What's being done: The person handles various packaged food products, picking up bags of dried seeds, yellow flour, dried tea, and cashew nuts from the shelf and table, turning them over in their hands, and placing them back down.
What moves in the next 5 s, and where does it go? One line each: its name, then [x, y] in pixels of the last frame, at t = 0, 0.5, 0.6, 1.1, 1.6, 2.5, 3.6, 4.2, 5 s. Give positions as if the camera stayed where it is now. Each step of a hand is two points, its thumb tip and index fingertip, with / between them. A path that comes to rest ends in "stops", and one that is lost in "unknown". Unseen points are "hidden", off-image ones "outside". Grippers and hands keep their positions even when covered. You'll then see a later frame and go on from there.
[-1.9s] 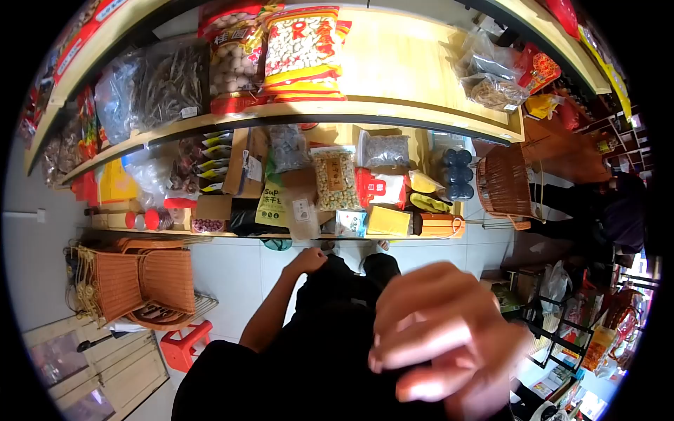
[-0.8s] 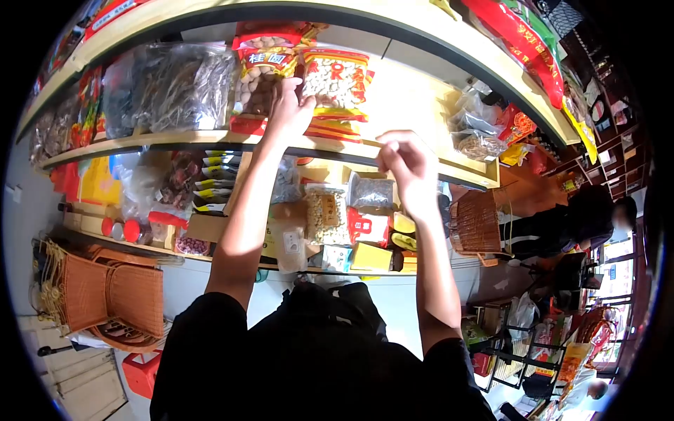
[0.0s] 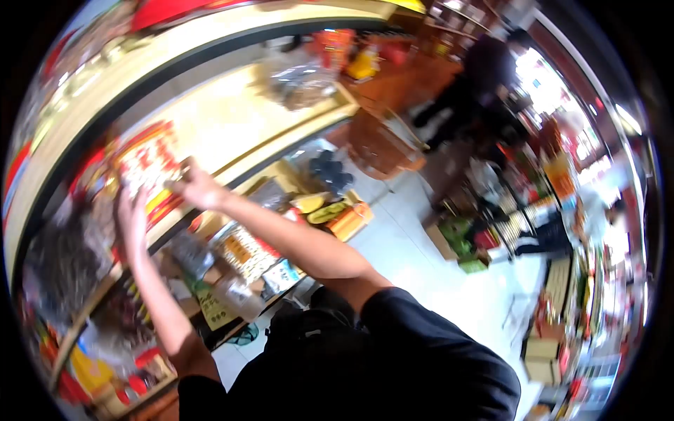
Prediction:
red and yellow bag of cashews: [150, 164] [268, 231] [285, 257] [291, 277] [294, 262] [221, 302] [207, 275] stops
clear packet of pale grain with white label: [241, 298] [241, 298] [241, 298] [241, 298] [241, 298] [241, 298] [241, 298] [247, 301] [259, 303]
left hand: [142, 186]/[138, 176] [261, 267]/[252, 243] [283, 277]/[284, 266] [292, 281]/[295, 275] [295, 267]/[292, 263] [215, 301]/[209, 304] [207, 288]/[201, 284] [247, 311]/[241, 313] [264, 317]/[268, 319]
right hand: [169, 185]/[187, 162] [282, 254]/[278, 229] [301, 276]/[297, 254] [305, 285]/[306, 273] [308, 269]/[307, 258] [235, 307]/[237, 293] [235, 309]/[223, 293] [259, 311]/[258, 292] [275, 306]/[279, 299]

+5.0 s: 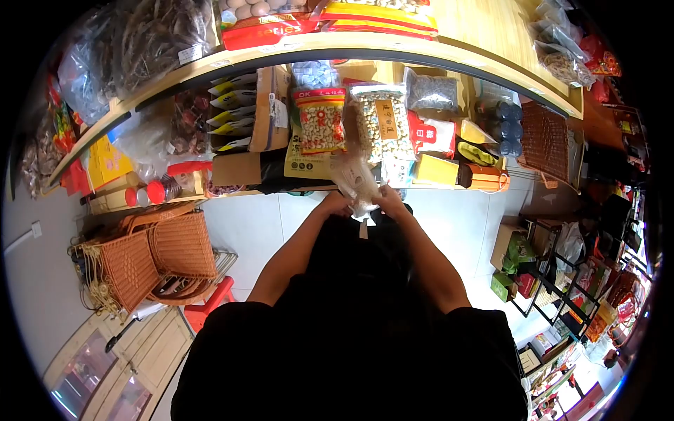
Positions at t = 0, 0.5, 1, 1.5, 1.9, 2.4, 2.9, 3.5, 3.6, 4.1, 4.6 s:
clear packet of pale grain with white label: [356, 182] [361, 187] [356, 197] [339, 178] [338, 171] [344, 171] [342, 177] [340, 171] [340, 171] [342, 172] [327, 169]
left hand: [353, 201]/[353, 203] [362, 210]/[357, 212] [342, 186]/[338, 180] [321, 171]/[313, 175] [319, 174]/[313, 171] [320, 169]/[313, 169] [315, 180]/[309, 179] [316, 177]/[306, 169] [322, 177]/[311, 170] [314, 190]/[306, 179] [316, 192]/[306, 179]
right hand: [372, 199]/[377, 192] [379, 205]/[382, 190] [377, 204]/[370, 191] [361, 179]/[365, 164] [361, 176]/[369, 163] [367, 186]/[377, 167] [363, 199]/[372, 182] [353, 203]/[372, 179] [354, 202]/[370, 177] [352, 195]/[357, 184] [346, 190]/[359, 170]

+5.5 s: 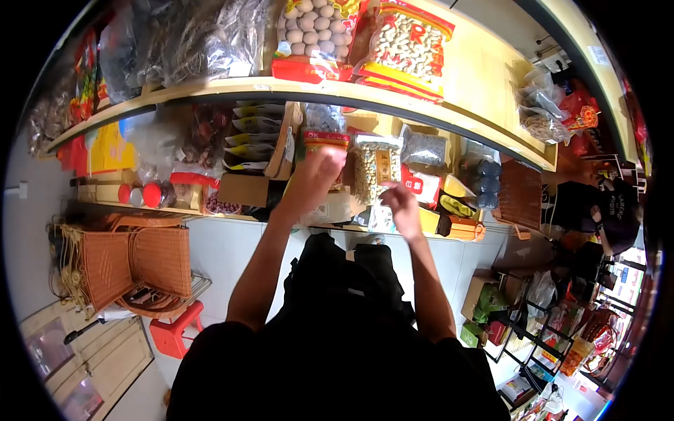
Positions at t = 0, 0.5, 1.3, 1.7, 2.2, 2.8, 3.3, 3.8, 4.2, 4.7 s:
red and yellow bag of cashews: [406, 46] [413, 43] [420, 99] [373, 184] [320, 213] [327, 218] [327, 174] [325, 157] [324, 156] [348, 169]
left hand: [341, 164]/[344, 157] [392, 64]/[373, 40] [391, 118]/[379, 91] [352, 206]/[351, 179] [312, 228]/[309, 207] [324, 227]/[319, 219] [317, 184]/[307, 173] [321, 165]/[306, 151] [318, 188]/[311, 172] [402, 179]/[423, 163]
right hand: [386, 195]/[382, 185] [435, 88]/[450, 75] [431, 140]/[449, 124] [395, 218]/[405, 172] [348, 238]/[354, 193] [341, 231]/[343, 220] [335, 193]/[341, 179] [336, 180]/[341, 156] [360, 220]/[358, 203] [382, 210]/[377, 202]

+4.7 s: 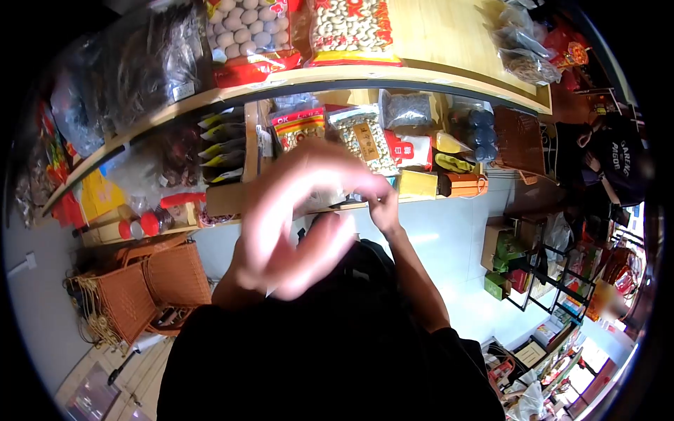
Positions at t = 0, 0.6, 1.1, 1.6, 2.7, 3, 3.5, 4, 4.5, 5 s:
red and yellow bag of cashews: [351, 23] [351, 23] [351, 23] [351, 19] [362, 170] [325, 184] [302, 143] [302, 142] [308, 138] [305, 144]
left hand: [347, 195]/[368, 171] [358, 392]/[401, 386] [362, 63]/[386, 25] [344, 51]/[311, 26] [342, 184]/[341, 176] [314, 188]/[319, 184] [291, 147]/[279, 142] [305, 162]/[282, 140] [329, 168]/[317, 133] [360, 82]/[364, 68]
right hand: [370, 189]/[363, 182] [372, 184]/[365, 179] [421, 50]/[421, 37] [382, 37]/[396, 34] [378, 204]/[377, 180] [343, 199]/[343, 194] [318, 161]/[326, 140] [342, 185]/[340, 166] [410, 222]/[408, 214] [440, 148]/[434, 143]

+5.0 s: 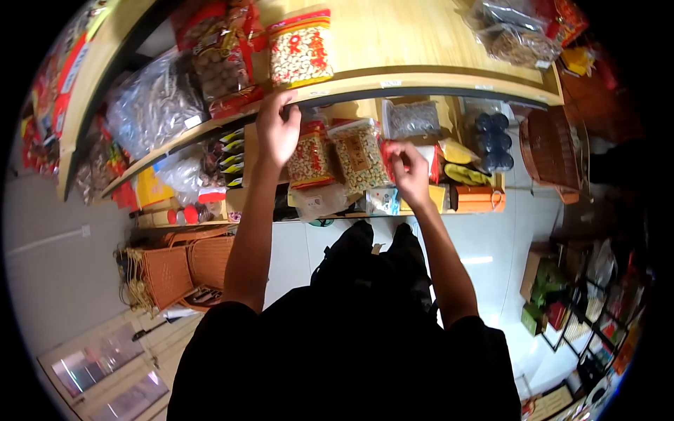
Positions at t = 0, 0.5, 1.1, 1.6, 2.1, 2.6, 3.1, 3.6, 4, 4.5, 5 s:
red and yellow bag of cashews: [301, 51] [302, 47] [308, 47] [307, 47] [307, 48] [304, 49] [311, 61] [314, 53] [306, 168] [282, 218] [279, 205]
left hand: [293, 105]/[293, 92] [296, 57]/[269, 50] [293, 50]/[283, 53] [295, 51]/[280, 51] [295, 52]/[279, 54] [297, 52]/[282, 56] [292, 49]/[281, 47] [273, 68]/[264, 55] [290, 188]/[292, 175] [265, 222]/[277, 215] [258, 211]/[266, 201]
right hand: [396, 153]/[388, 149] [338, 69]/[342, 57] [336, 68]/[346, 66] [335, 70]/[346, 69] [334, 72]/[346, 70] [329, 71]/[343, 71] [334, 72]/[347, 65] [329, 78]/[345, 55] [311, 195]/[326, 166] [288, 227]/[295, 213] [284, 214]/[290, 201]

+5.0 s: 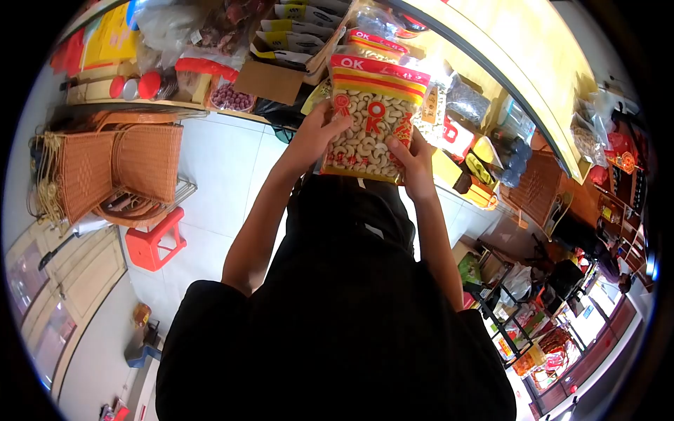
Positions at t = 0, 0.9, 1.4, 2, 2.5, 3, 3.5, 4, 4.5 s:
red and yellow bag of cashews: [371, 120] [369, 115] [372, 70] [366, 71] [366, 71] [365, 70] [368, 69] [375, 81] [402, 110]
left hand: [351, 116]/[349, 105] [350, 111]/[349, 99] [361, 67]/[349, 54] [349, 81]/[335, 71] [347, 91]/[339, 80] [349, 90]/[341, 80] [353, 90]/[346, 83] [362, 95]/[352, 88] [386, 136]/[379, 119]
right hand: [392, 139]/[390, 123] [385, 133]/[387, 123] [380, 89]/[400, 75] [384, 114]/[397, 101] [378, 130]/[384, 114] [376, 128]/[386, 112] [368, 127]/[385, 109] [381, 135]/[389, 122] [413, 153]/[406, 148]

